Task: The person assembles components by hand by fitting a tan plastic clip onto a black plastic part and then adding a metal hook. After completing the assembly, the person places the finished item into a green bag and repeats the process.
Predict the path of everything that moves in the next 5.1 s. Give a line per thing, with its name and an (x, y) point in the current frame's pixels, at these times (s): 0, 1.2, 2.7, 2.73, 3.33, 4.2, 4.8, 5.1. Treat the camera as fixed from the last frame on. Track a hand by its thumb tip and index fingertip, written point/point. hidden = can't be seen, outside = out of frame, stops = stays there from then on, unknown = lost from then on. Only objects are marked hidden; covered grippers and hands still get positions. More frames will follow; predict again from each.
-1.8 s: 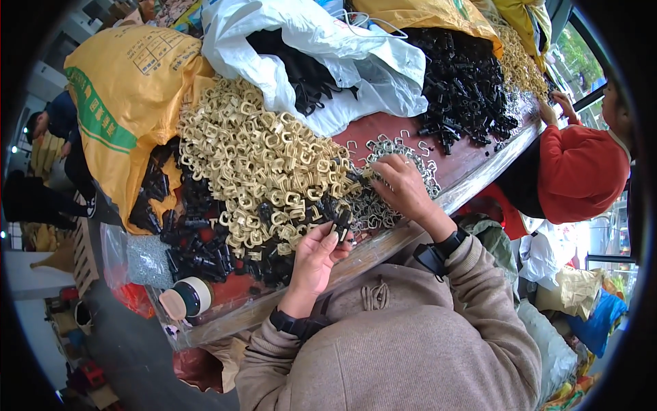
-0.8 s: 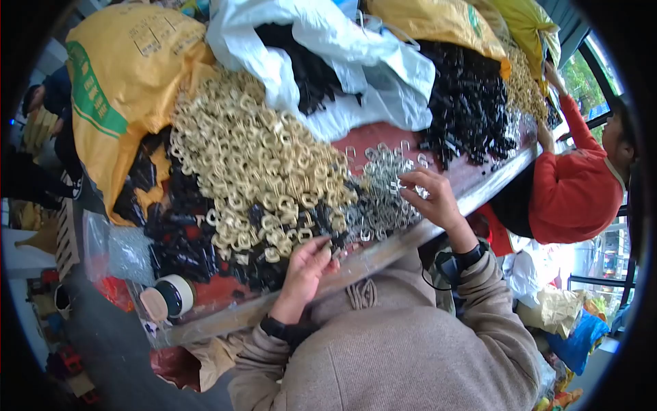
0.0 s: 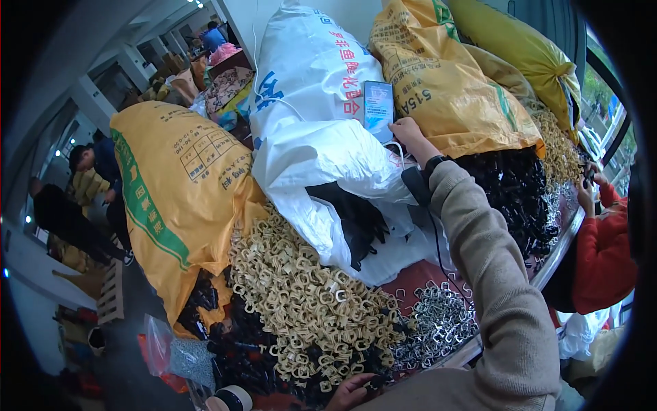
black plastic part with tan clip: (375, 383) (374, 376) (376, 362) (375, 361) (389, 382) (393, 406) (385, 410) (386, 405)
smartphone: (378, 109) (379, 120) (385, 126) stops
black cylindrical handle with strap: hidden hidden (377, 245) (384, 244) (424, 382) (416, 407) (408, 409) (406, 406)
left hand: (366, 388)/(374, 369) (363, 382)/(373, 369) (368, 369)/(374, 357) (368, 369)/(374, 357) (375, 389)/(380, 377) (394, 408)/(398, 396) outside/(393, 402) (394, 406)/(394, 394)
right hand: (392, 124)/(394, 129) (386, 137)/(380, 135) (381, 256)/(385, 238) (387, 257)/(391, 239) (426, 387)/(420, 373) outside/(410, 400) outside/(398, 402) outside/(402, 397)

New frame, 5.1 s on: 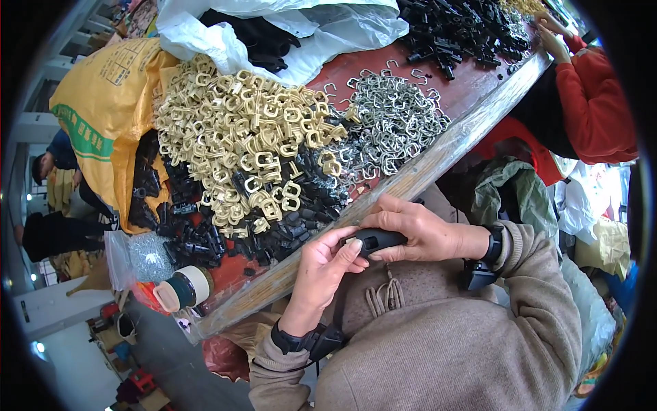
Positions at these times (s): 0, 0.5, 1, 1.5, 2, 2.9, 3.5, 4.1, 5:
black cylindrical handle with strap: (378, 241) (406, 257) (424, 239) hidden hidden hidden hidden hidden hidden
left hand: (358, 242)/(359, 228) (385, 251)/(372, 213) (392, 249)/(403, 215) (230, 184)/(219, 173) (221, 198)/(212, 192) (350, 191)/(346, 180) (354, 189)/(352, 184) (348, 179)/(352, 188) (350, 187)/(358, 202)
right hand: (381, 261)/(364, 224) (419, 299)/(367, 254) (422, 256)/(407, 224) (526, 204)/(531, 194) (389, 180)/(389, 175) (354, 181)/(353, 186) (361, 179)/(361, 184) (364, 180)/(360, 174) (364, 193)/(364, 188)

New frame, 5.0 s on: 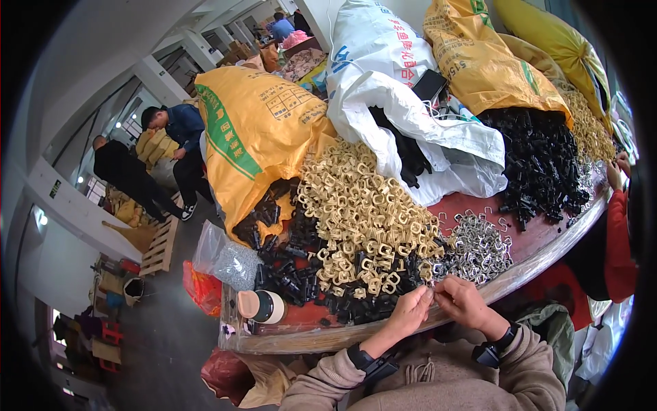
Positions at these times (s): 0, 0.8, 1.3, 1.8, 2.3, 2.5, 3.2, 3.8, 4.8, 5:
black plastic part: hidden hidden hidden (339, 255) (416, 290) (423, 293) (434, 302) (430, 300) (440, 288) (438, 289)
left hand: (432, 291)/(431, 303) (369, 289)/(368, 287) (360, 259)/(353, 247) (340, 254)/(335, 246) (405, 295)/(413, 282) (412, 295)/(421, 284) (427, 309)/(435, 300) (421, 302)/(431, 299) (429, 295)/(441, 286) (427, 295)/(440, 288)
right hand: (440, 297)/(442, 294) (441, 298)/(443, 295) (439, 293)/(443, 294) (439, 290)/(443, 292) (421, 304)/(424, 301) (428, 304)/(430, 299) (435, 315)/(439, 309) (471, 265)/(476, 262) (458, 290)/(454, 287) (454, 291)/(451, 286)

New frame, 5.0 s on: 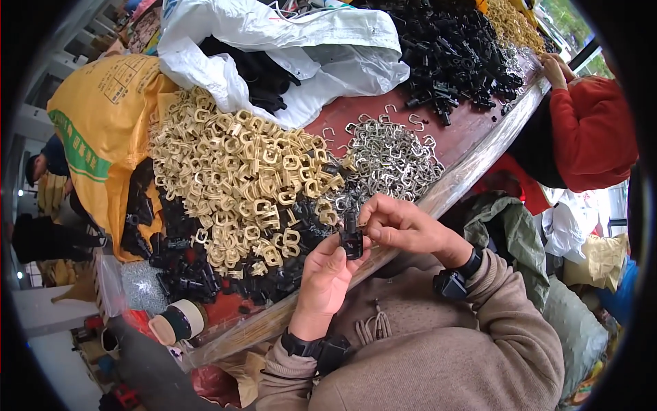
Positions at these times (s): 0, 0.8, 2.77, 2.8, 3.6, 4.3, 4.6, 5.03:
black plastic part: (351, 235) (357, 241) (345, 248) (342, 249) (302, 252) (311, 254) (329, 249) (337, 249)
silver metal hook: (364, 232) (370, 248) hidden hidden hidden hidden hidden hidden
tan plastic clip: hidden hidden hidden hidden hidden hidden (362, 223) (350, 249)
left hand: (339, 249)/(354, 231) (345, 252)/(355, 235) (342, 263)/(351, 248) (339, 264)/(349, 249) (292, 264)/(306, 259) (303, 264)/(309, 255) (319, 261)/(324, 248) (335, 266)/(338, 248)
right hand: (374, 233)/(368, 226) (383, 252)/(383, 247) (360, 264)/(362, 248) (357, 263)/(358, 246) (322, 229)/(322, 221) (350, 226)/(355, 218) (367, 214)/(363, 219) (355, 240)/(356, 242)

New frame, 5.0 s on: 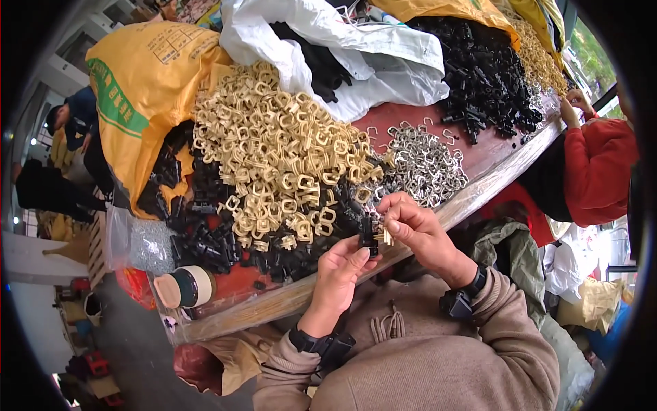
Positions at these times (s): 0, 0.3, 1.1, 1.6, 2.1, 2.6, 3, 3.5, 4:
black plastic part: (368, 235) (369, 235) (348, 242) (344, 237) (345, 232) (358, 231) (364, 239) (348, 239) (347, 252)
tan plastic clip: (384, 233) (376, 245) (351, 250) (347, 246) (348, 240) (358, 239) (354, 242) (349, 246) (341, 258)
left hand: (365, 250)/(367, 236) (365, 254)/(369, 239) (346, 252)/(352, 246) (343, 251)/(348, 241) (343, 244)/(348, 235) (355, 243)/(358, 229) (359, 248)/(370, 242) (337, 244)/(352, 242) (342, 264)/(334, 243)
right hand: (390, 224)/(389, 228) (379, 238)/(381, 237) (373, 216)/(370, 208) (360, 215)/(361, 204) (374, 215)/(373, 216) (369, 240)/(368, 229) (371, 250)/(370, 233) (421, 187)/(419, 179) (336, 95)/(337, 88)

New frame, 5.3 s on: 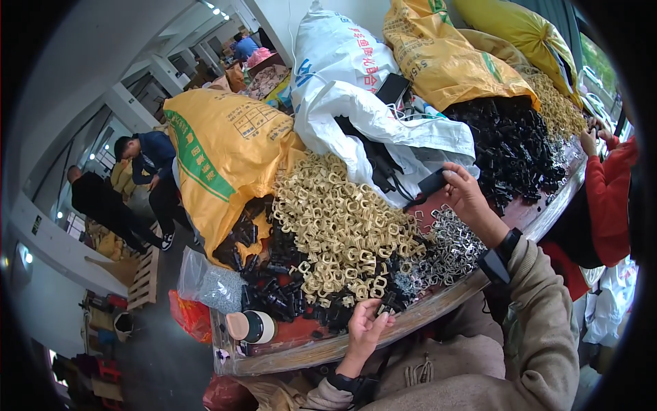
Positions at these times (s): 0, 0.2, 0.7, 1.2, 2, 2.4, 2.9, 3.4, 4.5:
black plastic part: (387, 305) (382, 302) (406, 312) (408, 324) (409, 323) (416, 321) hidden hidden hidden
tan plastic clip: (379, 309) (378, 308) (405, 312) (408, 324) hidden hidden hidden hidden hidden
black cylindrical handle with strap: (434, 182) (461, 197) (428, 310) (430, 323) (429, 328) (435, 327) (429, 332) (426, 340) hidden
left hand: (385, 314)/(379, 300) (379, 312)/(378, 300) (403, 315)/(405, 304) (412, 327)/(412, 314) (415, 326)/(411, 304) (424, 333)/(414, 301) (415, 321)/(399, 292) (395, 307)/(394, 290) (316, 323)/(311, 321)
right hand: (445, 175)/(442, 169) (465, 181)/(452, 183) (428, 290)/(414, 297) (422, 309)/(411, 303) (442, 343)/(403, 315) (440, 343)/(413, 313) (434, 349)/(416, 328) (442, 355)/(421, 340) (473, 318)/(469, 304)

